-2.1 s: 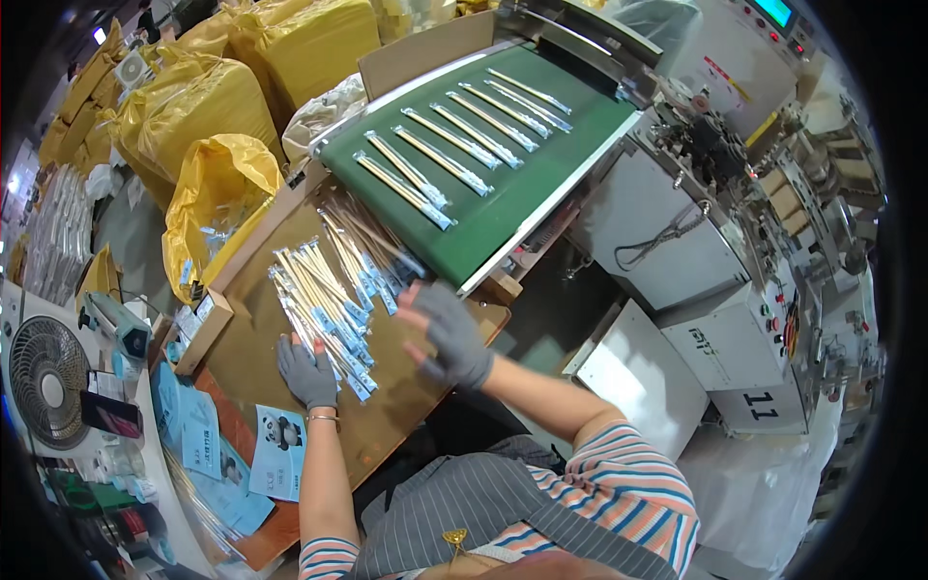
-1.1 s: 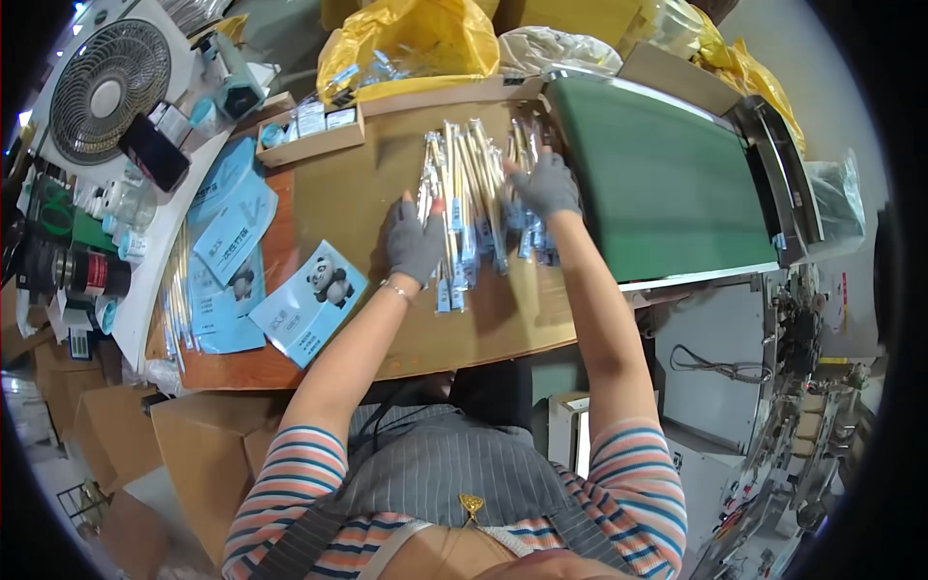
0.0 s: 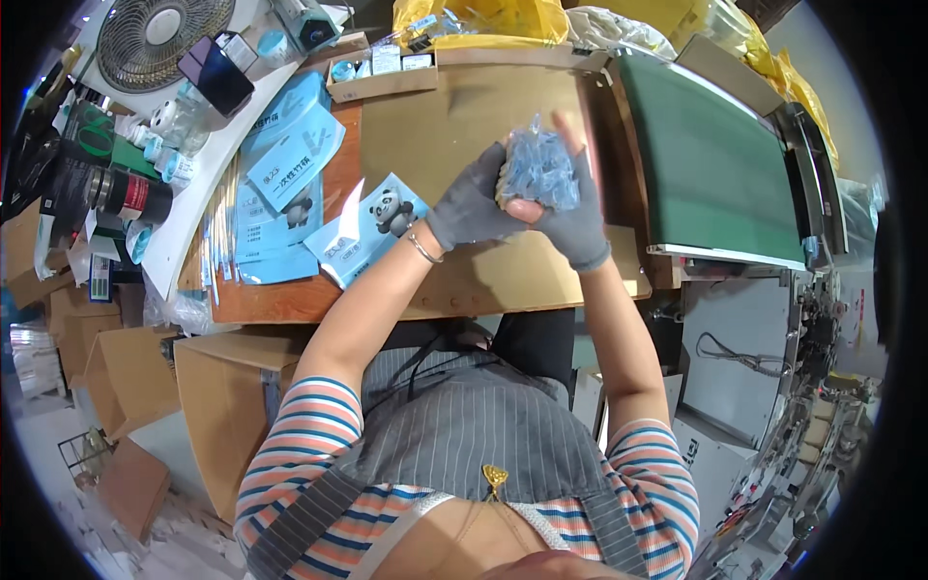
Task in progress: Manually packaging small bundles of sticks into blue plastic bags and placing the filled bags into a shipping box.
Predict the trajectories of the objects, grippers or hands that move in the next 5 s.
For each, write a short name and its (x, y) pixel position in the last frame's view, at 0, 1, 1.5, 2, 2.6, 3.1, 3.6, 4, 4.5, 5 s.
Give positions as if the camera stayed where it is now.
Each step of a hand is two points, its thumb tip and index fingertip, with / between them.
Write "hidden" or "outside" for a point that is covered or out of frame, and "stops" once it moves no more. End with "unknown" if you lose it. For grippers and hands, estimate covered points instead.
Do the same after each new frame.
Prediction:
bundle of wrapped chopsticks: (538, 171) (485, 374) (466, 355) (473, 353) (481, 273) (470, 261) (436, 242) (414, 297) (236, 394) (296, 460)
blue panda plastic bag: (336, 206) (339, 199) (370, 220) (424, 292) (446, 279) (435, 267) (447, 240) (421, 290) (239, 414) (289, 464)
left hand: (536, 223)/(529, 144) (379, 271)/(368, 261) (426, 265)/(407, 274) (447, 364)/(429, 361) (426, 257)/(438, 275) (419, 255)/(427, 273) (383, 197)/(355, 211) (317, 234)/(369, 251) (227, 446)/(241, 401) (290, 506)/(294, 508)
right hand: (506, 210)/(555, 115) (505, 281)/(501, 289) (442, 273)/(426, 262) (497, 344)/(472, 346) (518, 257)/(489, 280) (517, 239)/(522, 229) (559, 185)/(538, 173) (521, 243)/(491, 238) (355, 414)/(309, 390) (369, 326)/(343, 304)

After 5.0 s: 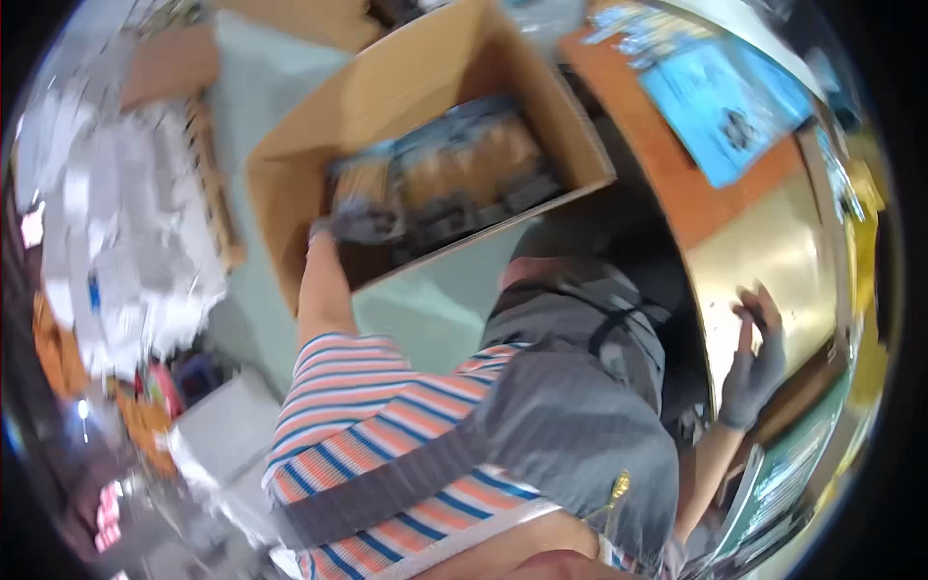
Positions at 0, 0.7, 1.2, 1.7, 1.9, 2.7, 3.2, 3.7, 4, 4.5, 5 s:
bundle of wrapped chopsticks: hidden (790, 362) (790, 362) (790, 362) (793, 353) (789, 284) (791, 296) stops
left hand: (310, 225)/(307, 228) (714, 232)/(725, 217) (736, 274)/(753, 243) (733, 273)/(750, 244) (741, 264)/(759, 237) (775, 259)/(789, 236) (775, 249)/(785, 225) stops
right hand: (755, 310)/(763, 274) (697, 286)/(722, 278) unknown

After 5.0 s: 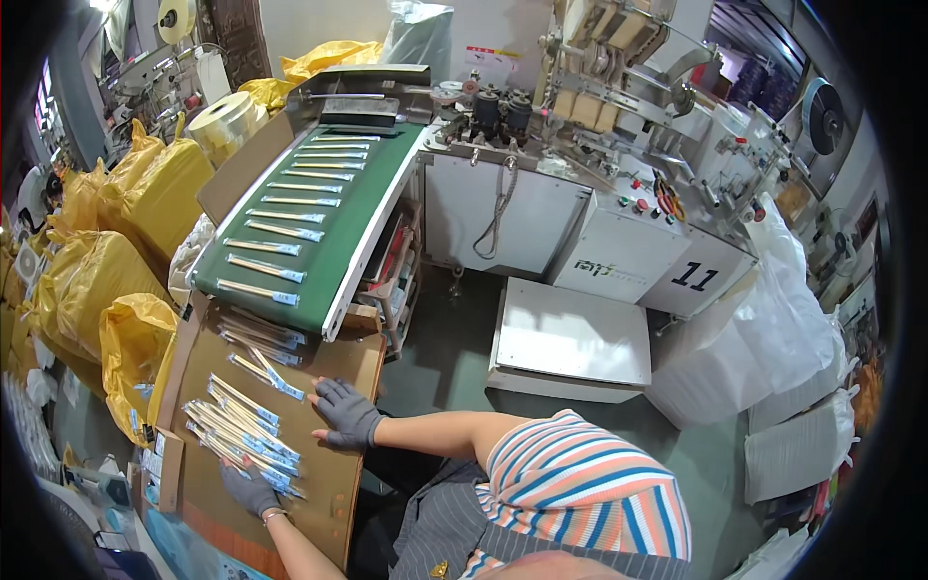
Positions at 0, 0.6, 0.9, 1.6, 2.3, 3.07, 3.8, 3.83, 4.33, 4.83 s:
bundle of wrapped chopsticks: (244, 435) (244, 435) (244, 435) (244, 435) (244, 435) (257, 417) (227, 463) (235, 468) (376, 530) (377, 538)
blue panda plastic bag: (196, 554) (196, 554) (196, 554) (196, 554) (196, 554) (196, 554) (196, 554) (196, 554) (196, 554) (228, 575)
left hand: (242, 458)/(221, 458) (247, 455)/(225, 456) (248, 457)/(226, 456) (254, 452)/(230, 454) (264, 456)/(236, 455) (222, 432)/(233, 433) (256, 471)/(221, 453) (262, 473)/(227, 454) (355, 525)/(346, 495) outside
right hand: (318, 433)/(314, 395) (320, 431)/(316, 391) (322, 431)/(316, 393) (324, 438)/(313, 402) (343, 181)/(364, 149) (228, 344)/(254, 324) (245, 472)/(210, 438) (254, 480)/(212, 440) (307, 517)/(303, 521) (307, 506)/(314, 506)

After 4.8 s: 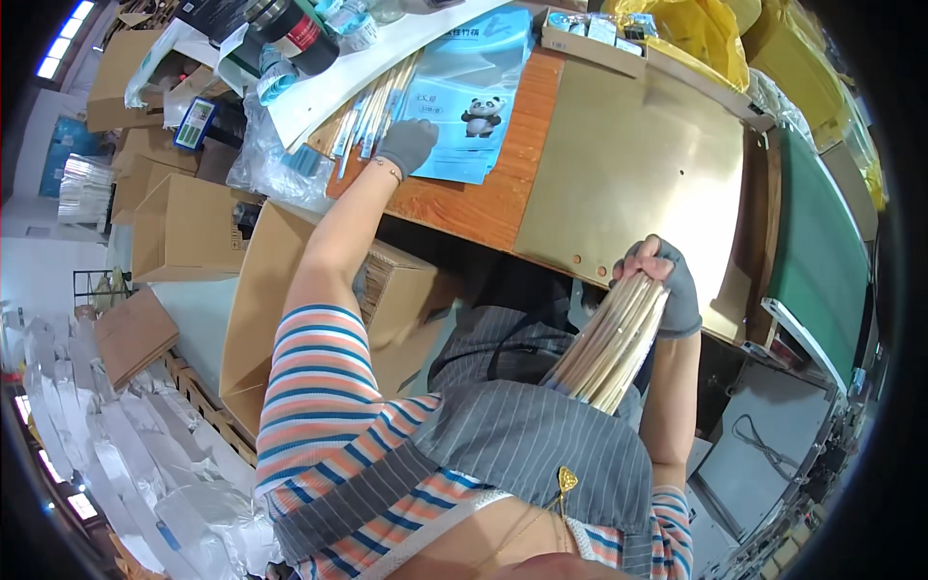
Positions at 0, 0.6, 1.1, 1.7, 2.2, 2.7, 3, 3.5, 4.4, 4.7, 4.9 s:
bundle of wrapped chopsticks: (612, 341) (611, 344) (584, 332) (587, 330) (693, 248) (678, 215) (634, 222) (355, 288) hidden hidden hidden
blue panda plastic bag: (464, 94) (466, 89) (540, 180) (600, 267) (700, 244) (686, 194) (642, 219) (344, 329) hidden hidden hidden
left hand: (425, 141)/(425, 136) (437, 118)/(427, 122) (597, 223)/(595, 209) (583, 340)/(605, 321) (679, 198)/(677, 184) (602, 116)/(580, 141) (595, 168)/(648, 235) (309, 311)/(348, 298) (369, 185)/(371, 170) (599, 187)/(598, 161) (604, 184)/(601, 156)
right hand: (651, 260)/(644, 265) (653, 258)/(644, 262) (607, 252)/(594, 226) (615, 351)/(615, 340) (778, 236)/(773, 228) (765, 186)/(756, 176) (739, 230)/(729, 222) (637, 312)/(646, 227) (621, 248)/(643, 232) (608, 240)/(631, 223) (609, 246)/(634, 231)

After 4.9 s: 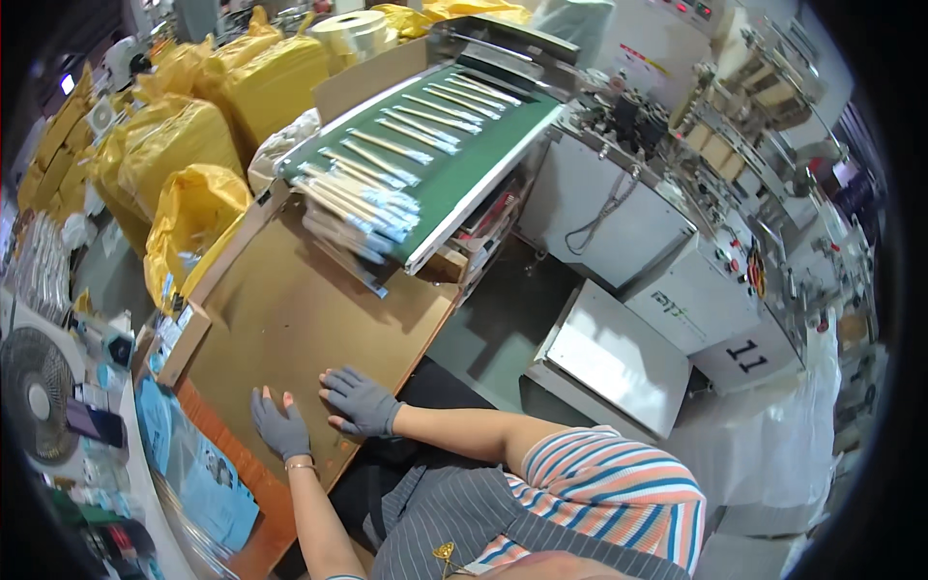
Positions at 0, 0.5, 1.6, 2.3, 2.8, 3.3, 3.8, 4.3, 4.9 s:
bundle of wrapped chopsticks: (355, 210) (355, 210) (355, 210) (355, 210) (355, 210) (355, 210) (320, 277) (272, 336) (286, 327)
right hand: (334, 420)/(326, 392) (328, 420)/(319, 393) (329, 419)/(320, 392) (330, 420)/(321, 392) (332, 419)/(322, 390) (334, 414)/(323, 386) (306, 265)/(318, 220) (351, 294)/(352, 278) (375, 338)/(377, 317)

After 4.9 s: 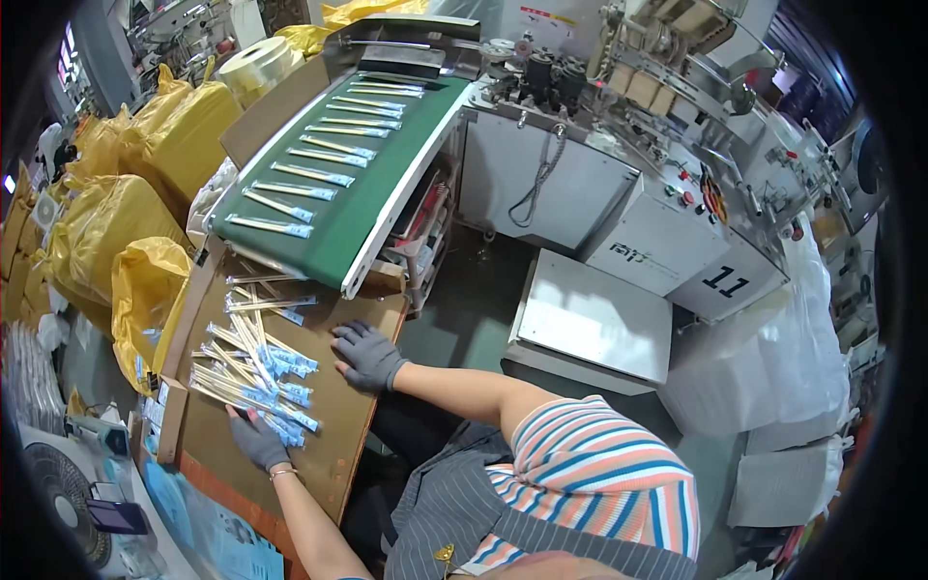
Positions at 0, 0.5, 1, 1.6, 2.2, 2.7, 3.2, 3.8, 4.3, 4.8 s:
bundle of wrapped chopsticks: (258, 377) (258, 377) (258, 377) (258, 377) (258, 377) (258, 377) (254, 378) (226, 421) (364, 492) (383, 502)
left hand: (247, 411)/(226, 405) (244, 410)/(231, 409) (253, 404)/(231, 403) (259, 404)/(237, 406) (264, 412)/(237, 413) (266, 409)/(237, 411) (215, 375)/(237, 373) (260, 434)/(206, 409) (329, 486)/(340, 451) (271, 565)/(259, 561)
right hand: (341, 365)/(337, 344) (338, 366)/(334, 345) (341, 363)/(338, 342) (345, 361)/(340, 341) (319, 287)/(303, 263) (275, 230)/(280, 209) (231, 370)/(249, 341) (245, 437)/(204, 381) (289, 477)/(275, 474) (304, 473)/(313, 479)

